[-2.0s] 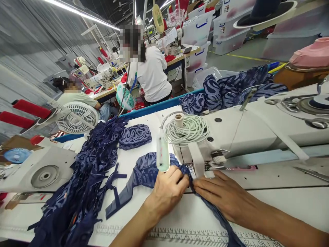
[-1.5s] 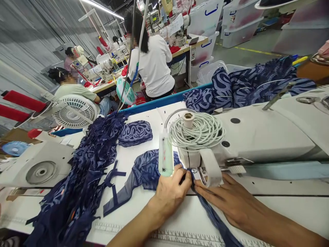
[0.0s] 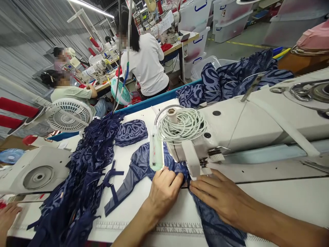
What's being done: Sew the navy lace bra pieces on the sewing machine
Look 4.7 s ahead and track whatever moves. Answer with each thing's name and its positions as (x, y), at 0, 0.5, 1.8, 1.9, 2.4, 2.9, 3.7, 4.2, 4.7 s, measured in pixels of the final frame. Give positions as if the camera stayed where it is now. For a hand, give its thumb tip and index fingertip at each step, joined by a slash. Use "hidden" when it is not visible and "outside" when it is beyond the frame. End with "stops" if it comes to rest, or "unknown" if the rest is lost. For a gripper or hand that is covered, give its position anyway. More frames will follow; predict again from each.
navy lace bra: (179, 172) (178, 171) (173, 166) (172, 165) (172, 165) (171, 166) (170, 164) (144, 158) (144, 158)
left hand: (177, 178)/(183, 177) (181, 180)/(189, 177) (178, 176)/(188, 174) (176, 175)/(186, 172) (177, 177)/(185, 167) (185, 181)/(188, 175) (182, 178)/(187, 173) (179, 171)/(185, 168) (179, 176)/(187, 170)
right hand: (210, 192)/(190, 190) (207, 202)/(190, 196) (207, 193)/(188, 188) (208, 193)/(188, 188) (213, 192)/(190, 188) (215, 192)/(194, 191) (211, 193)/(191, 191) (208, 188)/(186, 179) (205, 192)/(184, 182)

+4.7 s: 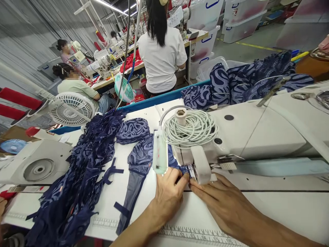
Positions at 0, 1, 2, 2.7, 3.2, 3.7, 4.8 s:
navy lace bra: (145, 158) (144, 157) (144, 159) (113, 209) (164, 207) (163, 191) (160, 188)
left hand: (180, 178)/(188, 173) (184, 174)/(190, 172) (168, 162)/(177, 159) (93, 238)/(101, 228) (169, 158)/(173, 151) (186, 172)/(182, 160) (180, 171)/(176, 150)
right hand: (207, 198)/(186, 186) (209, 176)/(204, 186) (207, 176)/(196, 176) (133, 225)/(131, 229) (196, 195)/(192, 184) (196, 195)/(186, 184) (202, 190)/(190, 184)

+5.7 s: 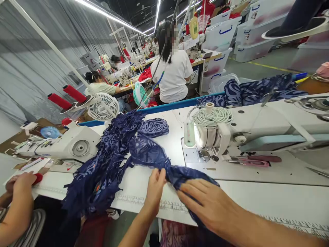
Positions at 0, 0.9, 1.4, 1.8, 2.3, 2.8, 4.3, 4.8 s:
navy lace bra: (170, 170) (172, 149) (173, 151) (172, 151) (173, 147) (172, 145) (201, 221) (206, 190)
left hand: (164, 168)/(165, 167) (207, 165)/(201, 148) (197, 169)/(202, 164) (195, 168)/(201, 164) (193, 166)/(203, 161) (191, 162)/(202, 157) (167, 200)/(164, 196) (171, 171)/(172, 172)
right hand: (191, 196)/(178, 193) (212, 188)/(203, 181) (213, 192)/(203, 182) (214, 166)/(202, 160) (218, 174)/(206, 171) (214, 171)/(205, 170) unknown

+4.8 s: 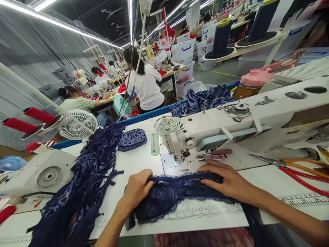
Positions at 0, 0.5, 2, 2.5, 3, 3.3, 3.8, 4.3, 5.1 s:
navy lace bra: (180, 192) (182, 190) (190, 206) (189, 204) (186, 206) (185, 207) (184, 208) (184, 206) (183, 211)
scissors with red and orange handles: (285, 165) (285, 165) hidden hidden (224, 193) (228, 196) (226, 194) stops
left hand: (150, 180)/(150, 181) (149, 177)/(149, 179) (199, 184)/(197, 183) (198, 187)/(197, 185) (198, 189)/(196, 186) (199, 190)/(197, 189) (199, 192)/(196, 192) (182, 186)/(186, 185) (190, 191)/(191, 192)
right hand: (202, 180)/(198, 172) (207, 186)/(196, 169) unknown

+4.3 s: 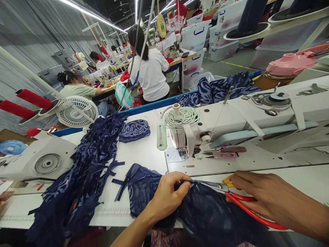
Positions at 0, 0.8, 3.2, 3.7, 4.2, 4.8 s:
navy lace bra: (189, 204) (188, 210) (193, 177) (191, 179) (195, 186) (197, 187)
scissors with red and orange handles: (230, 190) (230, 192) hidden (281, 169) stops
left hand: (188, 184)/(193, 182) (197, 190)/(198, 191) (137, 186)/(146, 183) (200, 220)/(191, 191) (214, 223)/(199, 188) (215, 227)/(200, 190)
right hand: (232, 189)/(234, 187) (226, 196)/(232, 192) (273, 197)/(240, 179) (206, 193)/(192, 186) (189, 172)/(190, 175) (188, 166)/(189, 169)

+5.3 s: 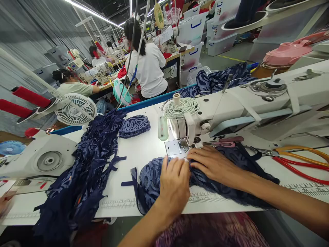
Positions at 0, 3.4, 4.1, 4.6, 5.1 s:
right hand: (194, 162)/(189, 163) (261, 178)/(246, 172) (239, 183)/(226, 180) (193, 162)/(184, 164) (196, 155)/(189, 159)

